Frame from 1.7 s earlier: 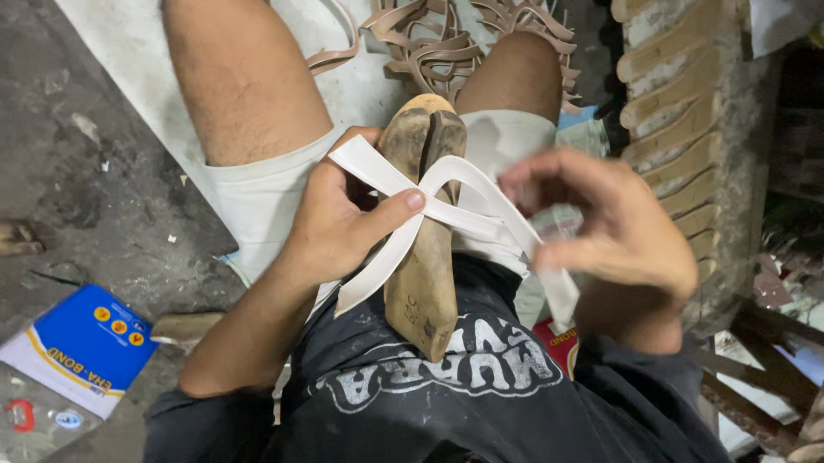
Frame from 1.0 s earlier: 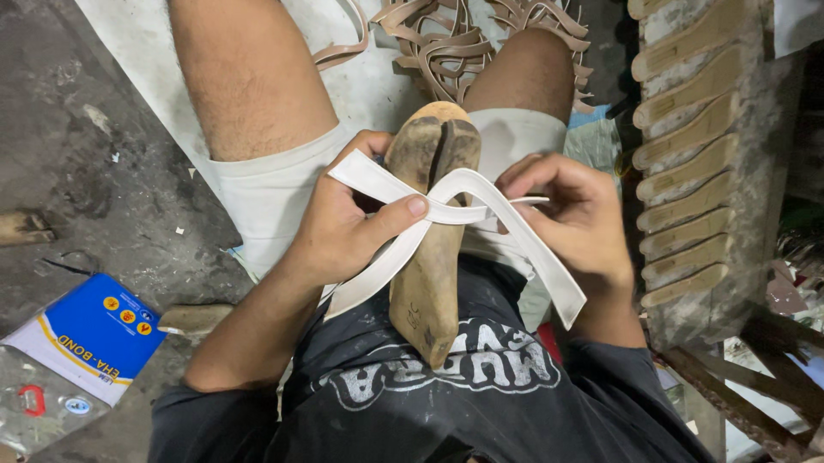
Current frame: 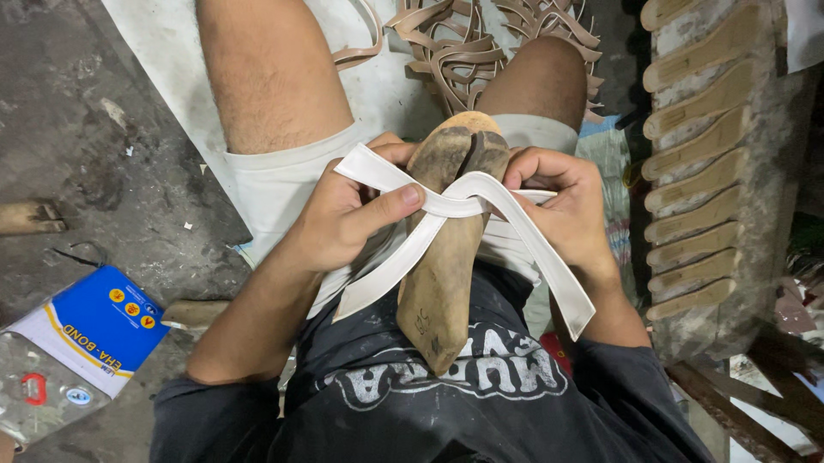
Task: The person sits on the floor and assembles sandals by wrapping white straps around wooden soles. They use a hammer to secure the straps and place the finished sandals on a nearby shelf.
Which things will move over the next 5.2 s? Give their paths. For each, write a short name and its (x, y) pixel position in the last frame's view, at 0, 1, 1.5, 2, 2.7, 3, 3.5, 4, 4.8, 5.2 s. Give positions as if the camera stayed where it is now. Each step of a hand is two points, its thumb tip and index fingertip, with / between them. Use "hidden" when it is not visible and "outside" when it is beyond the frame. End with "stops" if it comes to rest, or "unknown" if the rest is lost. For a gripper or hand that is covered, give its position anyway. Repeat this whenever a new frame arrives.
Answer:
wooden shoe last: (440, 260) (458, 275) (474, 277) (459, 297) (475, 296) (450, 287) (424, 276) (424, 289) (419, 290) (429, 281)
white crossed strap: (451, 202) (486, 217) (514, 237) (512, 272) (483, 260) (476, 230) (434, 223) (419, 258) (404, 251) (423, 240)
tan and white sandal sole: (466, 122) (463, 164) (453, 232) (504, 216) (426, 263) (458, 169) (440, 148) (416, 203) (418, 199) (427, 183)
left hand: (417, 196)/(433, 168) (400, 187)/(419, 175) (414, 223)/(425, 208) (418, 257)/(430, 231) (400, 232)/(387, 198) (392, 246)/(391, 198) (408, 240)/(425, 182) (421, 274)/(430, 212) (421, 261)/(421, 213) (438, 258)/(445, 198)
right hand: (493, 200)/(509, 195) (517, 203)/(537, 201) (571, 163)/(561, 165) (568, 198)/(562, 215) (513, 232)/(514, 192) (515, 212)/(531, 195) (479, 225)/(493, 220) (485, 255)/(491, 240) (471, 218)/(473, 204) (479, 222)/(457, 207)

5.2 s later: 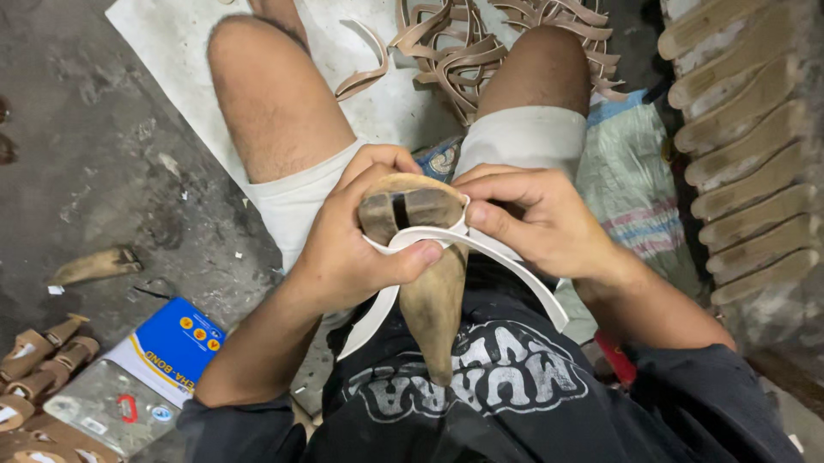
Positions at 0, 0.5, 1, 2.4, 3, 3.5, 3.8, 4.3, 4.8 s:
wooden shoe last: (429, 277) (429, 262) (440, 277) (416, 270) (409, 264) (366, 279) (362, 289) (366, 295) (364, 352)
white crossed strap: (418, 238) (431, 201) (446, 210) (414, 217) (408, 220) (318, 229) (302, 245) (309, 262) (333, 333)
tan and white sandal sole: (415, 184) (426, 132) (431, 152) (402, 148) (388, 153) (379, 209) (386, 233) (387, 240) (304, 311)
left hand: (432, 253)/(431, 195) (423, 254)/(381, 221) (432, 263)/(398, 250) (417, 261)/(423, 184) (383, 261)/(400, 195) (316, 280)/(357, 230) (327, 289)/(356, 240) (327, 312)/(369, 246) (308, 346)/(376, 292)
right hand: (471, 214)/(451, 203) (498, 212)/(495, 205) (448, 169)/(426, 142) (481, 248)/(473, 250) (469, 244)/(474, 254) (442, 240)/(439, 250) (425, 238)/(425, 252) (420, 244)/(424, 254) (416, 288)/(423, 288)

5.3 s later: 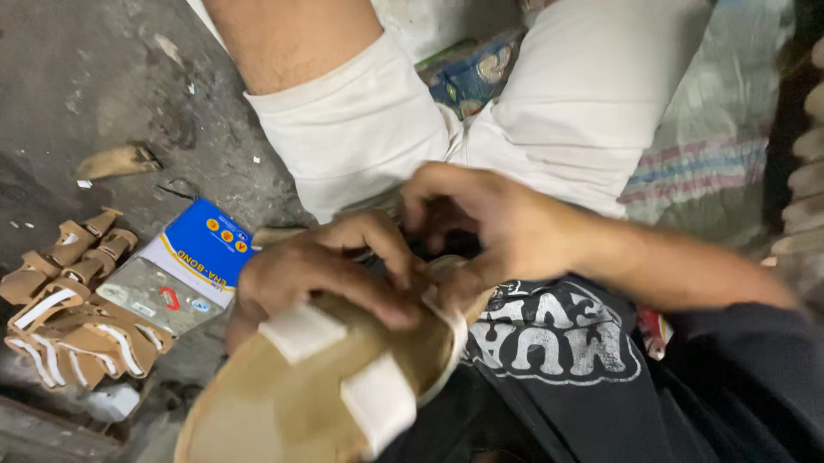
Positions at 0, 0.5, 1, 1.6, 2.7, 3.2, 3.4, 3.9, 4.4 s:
wooden shoe last: (431, 347) (469, 228) (539, 226) (551, 236) hidden hidden hidden hidden hidden
white crossed strap: (384, 399) (464, 193) (585, 140) (612, 157) (435, 83) (473, 10) (462, 7) (478, 17) (483, 27)
tan and white sandal sole: (315, 379) (456, 87) (486, 192) (512, 205) (467, 99) (467, 16) (449, 16) (449, 23) (441, 31)
hammer: hidden hidden hidden hidden (679, 161) (691, 108) (696, 86) (575, 201) (519, 228)
left hand: (348, 358)/(410, 319) (451, 293)/(454, 168) (472, 191)/(479, 193) (499, 174)/(516, 174) (430, 174)/(444, 66) (458, 70)/outside (446, 42)/outside (448, 46)/outside outside
right hand: (444, 323)/(390, 244) (551, 275)/(510, 111) (602, 13)/(599, 52) (689, 24)/(667, 71) unknown

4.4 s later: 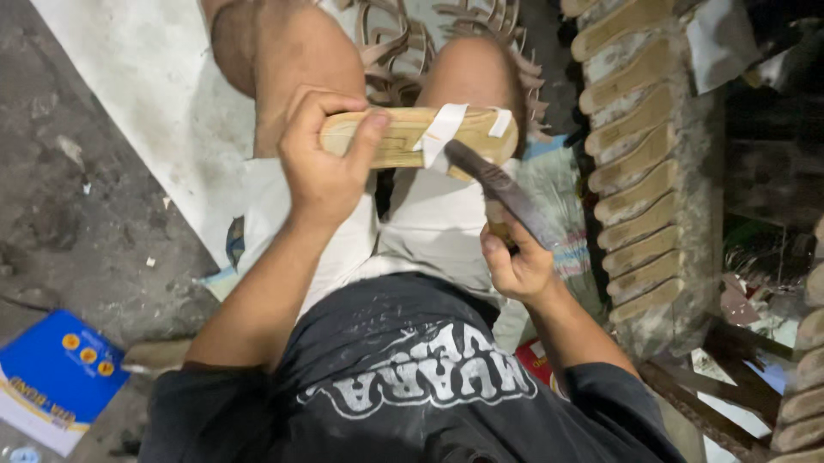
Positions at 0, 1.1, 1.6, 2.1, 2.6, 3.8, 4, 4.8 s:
white crossed strap: (440, 134) (365, 144) (425, 130) (498, 129) (489, 129) (699, 193) (778, 222) (406, 109)
tan and white sandal sole: (415, 136) (365, 142) (400, 128) (427, 122) (421, 120) (523, 153) (566, 159) outside
hammer: (497, 199) (432, 189) (462, 192) (636, 198) (524, 212) (615, 185) (545, 202) hidden
left hand: (381, 117)/(354, 108) (367, 103)/(346, 95) (360, 101)/(342, 95) (351, 91)/(334, 88) (345, 81)/(328, 80) (470, 195)/(518, 104) (505, 204)/(547, 101) (266, 58)/(398, 14)
right hand: (496, 238)/(498, 206) (482, 233)/(473, 222) (490, 238)/(487, 227) (559, 231)/(560, 198) (498, 253)/(492, 231) (560, 209)/(596, 182) (519, 205)/(538, 185) (408, 228)/(453, 130)

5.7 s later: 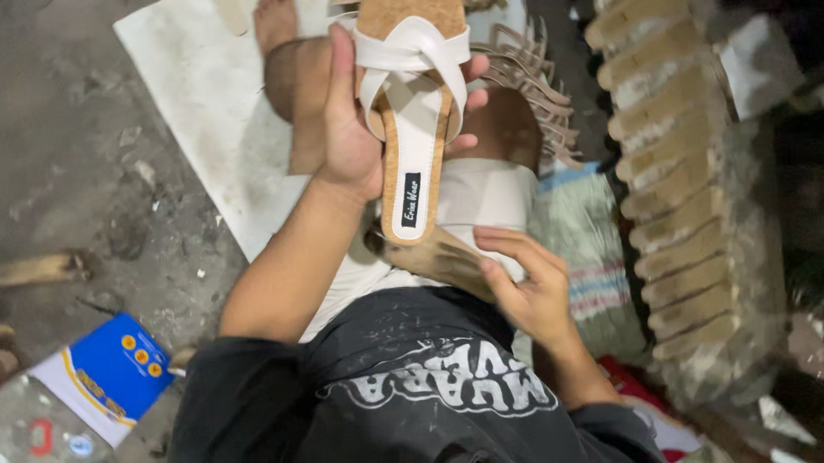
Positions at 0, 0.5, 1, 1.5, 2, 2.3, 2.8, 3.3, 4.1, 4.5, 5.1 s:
wooden shoe last: (444, 260) (507, 254) (436, 260) (392, 247) (432, 256) (470, 254) (445, 267) (471, 248) (454, 224) stops
white crossed strap: (412, 51) (678, 146) (708, 351) (714, 370) (721, 390) stops
tan and white sandal sole: (412, 122) (645, 150) (703, 355) (718, 382) (706, 393) stops
sandal with white straps: hidden hidden hidden hidden hidden hidden hidden outside (490, 158) (476, 170) (476, 164)
left hand: (328, 41)/(457, 45) (514, 203)/(516, 164) (394, 265)/(416, 234) (353, 266)/(374, 233) (397, 267)/(417, 234) (442, 268)/(457, 232) (419, 274)/(436, 250) (448, 216)/(456, 195) (454, 153)/(468, 116) (445, 151)/(457, 120) (448, 143)/(460, 113)
right hand: (482, 259)/(484, 238) (556, 228)/(597, 202) (665, 346)/(678, 346) (701, 375)/(715, 380) (599, 221)/(599, 216) (681, 92)/(671, 87) unknown

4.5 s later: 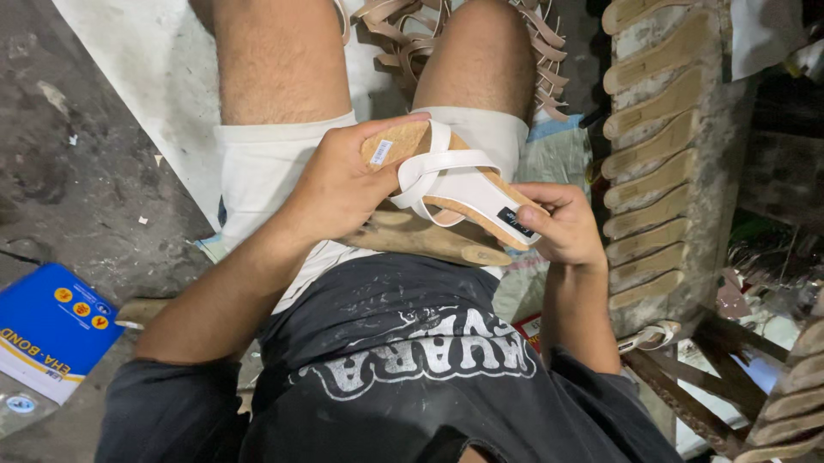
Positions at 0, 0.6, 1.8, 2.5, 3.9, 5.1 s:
wooden shoe last: (422, 239) (422, 239) (367, 237) (501, 262) (439, 228) (383, 172)
sandal with white straps: (451, 183) (450, 180) (623, 313) (670, 319) (670, 319) hidden
tan sandal sole: hidden hidden hidden (618, 192) (470, 104) (367, 61)
left hand: (414, 164)/(428, 122) (418, 158)/(431, 116) (360, 203)/(356, 204) (523, 200)/(521, 137) (402, 158)/(477, 177) (371, 101)/(356, 85)
right hand: (524, 212)/(508, 191) (535, 213)/(516, 188) (617, 319)/(622, 313) (586, 253)/(587, 254) (506, 137)/(508, 114) (369, 11)/(376, 14)

